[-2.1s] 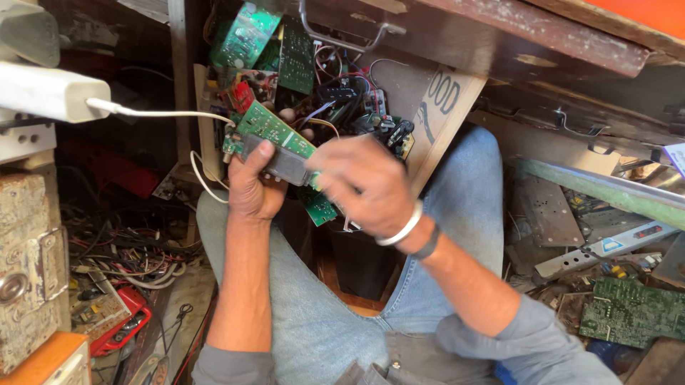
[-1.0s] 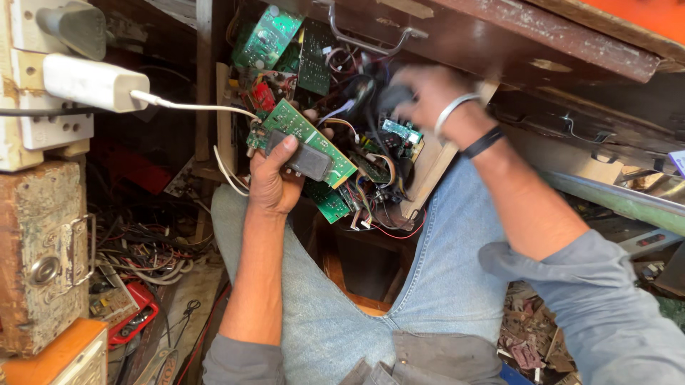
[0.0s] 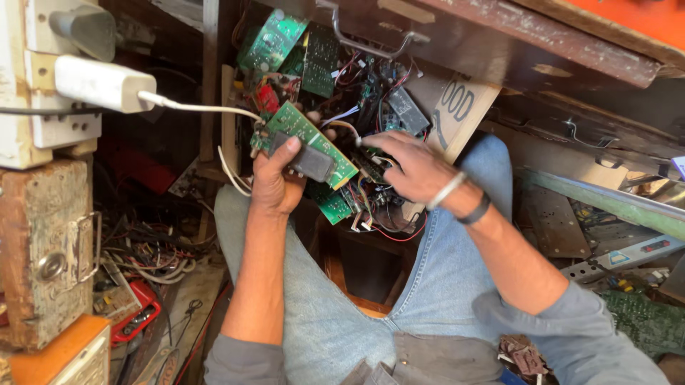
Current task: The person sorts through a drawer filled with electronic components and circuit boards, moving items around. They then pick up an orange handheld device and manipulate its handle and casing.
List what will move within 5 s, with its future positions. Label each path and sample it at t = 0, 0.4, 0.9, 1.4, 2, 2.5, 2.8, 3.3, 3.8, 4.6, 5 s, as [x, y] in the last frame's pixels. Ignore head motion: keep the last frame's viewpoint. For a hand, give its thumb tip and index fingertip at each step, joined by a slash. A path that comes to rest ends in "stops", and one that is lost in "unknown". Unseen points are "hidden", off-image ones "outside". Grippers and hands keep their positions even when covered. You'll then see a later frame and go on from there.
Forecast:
long green circuit board with gray block: [305, 148] [304, 146] [288, 148] [279, 153] [283, 150] [282, 145] [288, 148] [288, 143] [288, 141] [293, 136] [292, 142]
tan circuit board with yellow transformer: [371, 164] [417, 128] [403, 74] [403, 74] hidden hidden hidden hidden hidden hidden hidden
green rectangular circuit board: hidden [384, 143] [384, 143] [415, 116] [394, 82] [394, 82] [394, 82] [394, 82] hidden hidden hidden
green circuit board with red wire: hidden hidden hidden hidden [365, 182] [423, 98] [418, 93] [424, 82] hidden hidden hidden
black power adapter: hidden hidden hidden hidden hidden [398, 158] [398, 158] [393, 147] [414, 77] [371, 74] [371, 74]
left hand: [298, 139]/[297, 105] [296, 140]/[296, 106] [277, 140]/[280, 104] [259, 145]/[264, 105] [265, 143]/[268, 104] [266, 141]/[270, 103] [270, 141]/[274, 105] [272, 137]/[276, 98] [272, 137]/[276, 98] [277, 134]/[279, 95] [276, 137]/[277, 101]
right hand: [390, 173]/[369, 139] [421, 122]/[416, 106] [397, 136]/[410, 110] [451, 112]/[445, 101] [348, 205]/[354, 156] [449, 74]/[436, 75] [398, 92]/[422, 67] [385, 175]/[396, 126] [435, 64]/[432, 59] [415, 169]/[415, 145] [415, 117]/[415, 115]

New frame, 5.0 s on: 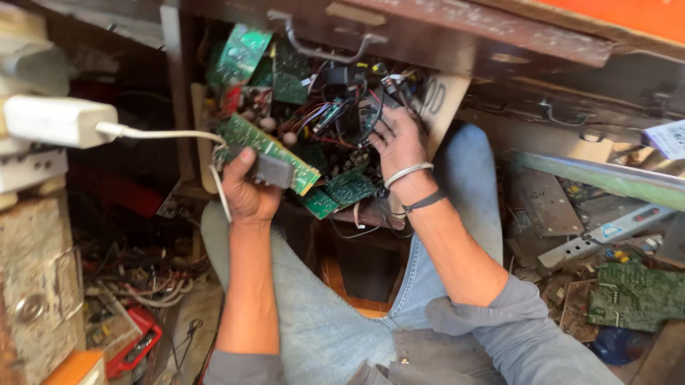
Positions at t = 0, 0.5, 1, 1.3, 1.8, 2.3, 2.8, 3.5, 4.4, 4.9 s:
long green circuit board with gray block: [269, 155] [270, 156] [270, 155] [269, 155] [272, 151] [271, 153] [267, 152] [227, 150] stops
small bright green square board: hidden hidden [355, 172] [355, 172] [348, 182] [383, 84] [366, 117] stops
left hand: [252, 152]/[250, 116] [252, 150]/[249, 113] [253, 150]/[250, 114] [253, 152]/[252, 115] [254, 150]/[252, 111] [252, 147]/[248, 111] [247, 148]/[247, 110] [207, 150]/[201, 122] [213, 146]/[213, 126] [213, 147]/[213, 122]
right hand: [391, 114]/[391, 112] [337, 113]/[378, 85] [394, 121]/[393, 121] [420, 68]/[414, 50] [354, 202]/[344, 159] [370, 90]/[378, 69] [378, 116]/[388, 96] [359, 202]/[348, 148] [401, 96]/[401, 77] [378, 123]/[376, 100]

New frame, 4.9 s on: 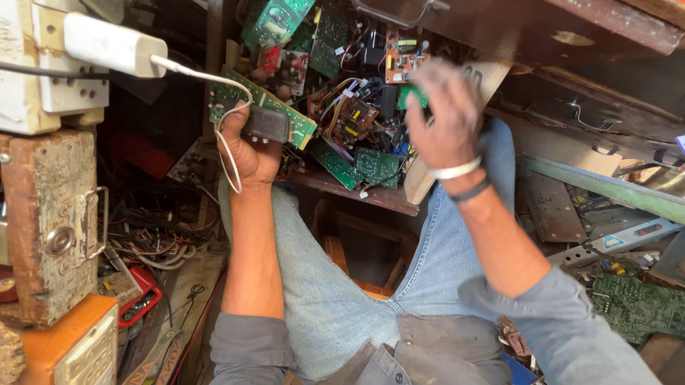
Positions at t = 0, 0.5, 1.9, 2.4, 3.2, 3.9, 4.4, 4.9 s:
long green circuit board with gray block: [262, 111] [262, 116] [269, 116] [269, 110] [278, 109] [271, 101] stops
small dark green circuit board: [377, 167] [388, 150] hidden hidden hidden hidden hidden hidden
narrow black panel with green board: hidden [384, 173] [375, 162] [449, 66] [438, 78] stops
narrow green circuit board: [335, 164] [335, 164] [335, 164] [335, 164] [338, 161] [396, 64] hidden hidden
left hand: [246, 108]/[246, 83] [245, 108]/[247, 87] [251, 110]/[254, 88] [251, 104]/[254, 84] [261, 106]/[262, 73] [300, 98]/[267, 71] [254, 98]/[247, 85] [247, 95]/[244, 84]
right hand: [412, 104]/[415, 79] [385, 162]/[396, 143] [379, 178]/[382, 151] [446, 71]/[463, 52] [332, 187]/[359, 150] [443, 47]/[419, 55] [395, 86]/[395, 79] [344, 155]/[362, 98]

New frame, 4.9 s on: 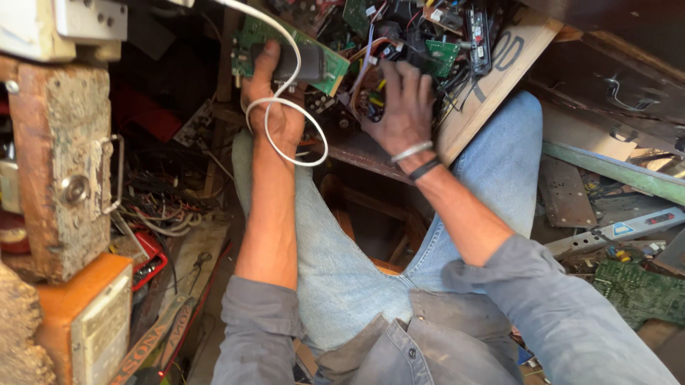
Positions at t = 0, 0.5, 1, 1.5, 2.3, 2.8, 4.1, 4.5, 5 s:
long green circuit board with gray block: [291, 56] [320, 64] [319, 62] [261, 50] [276, 48] [280, 50] [236, 63] [247, 56] [301, 71]
brown circuit board with ribbon wires: [370, 94] [475, 50] [315, 42] [249, 36] [273, 34] [274, 40] hidden [290, 29] [322, 38]
pale purple ribbon cable: hidden hidden [360, 111] [382, 94] [469, 2] stops
left hand: [271, 52]/[266, 40] [324, 63]/[308, 43] [315, 61]/[304, 36] [243, 52]/[238, 34] [267, 49]/[248, 27] [272, 50]/[259, 30] [275, 53]/[263, 36] [304, 59]/[264, 41] [345, 59]/[302, 29]
right hand: [365, 126]/[390, 64] [448, 85]/[475, 13] [401, 88]/[408, 70] [408, 98]/[404, 97] [421, 100]/[414, 101] [383, 126]/[374, 109] [400, 130]/[411, 50] [407, 91]/[401, 39] [433, 62]/[436, 6]

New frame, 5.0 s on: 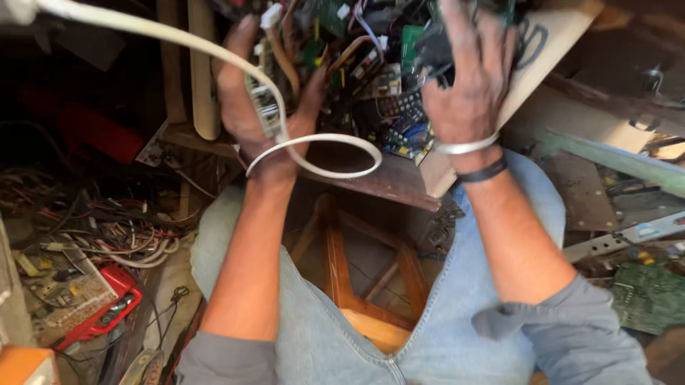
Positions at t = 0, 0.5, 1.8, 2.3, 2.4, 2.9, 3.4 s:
bright green board with two metal jacks: hidden [391, 93] [386, 42] [367, 33] [368, 36] [384, 30] [385, 30]
black module with red and blue wires: hidden hidden hidden [392, 148] [406, 152] [406, 160] hidden
left hand: [323, 79]/[257, 47] [353, 84]/[374, 58] [369, 70]/outside [346, 44]/outside [360, 46]/outside [347, 44]/outside [362, 40]/outside
right hand: [435, 74]/[438, 6] [397, 95]/[427, 35] [395, 156]/[398, 128] [384, 178]/[409, 159] [386, 185]/[411, 168] [417, 118]/[403, 88] [389, 136]/[398, 109]

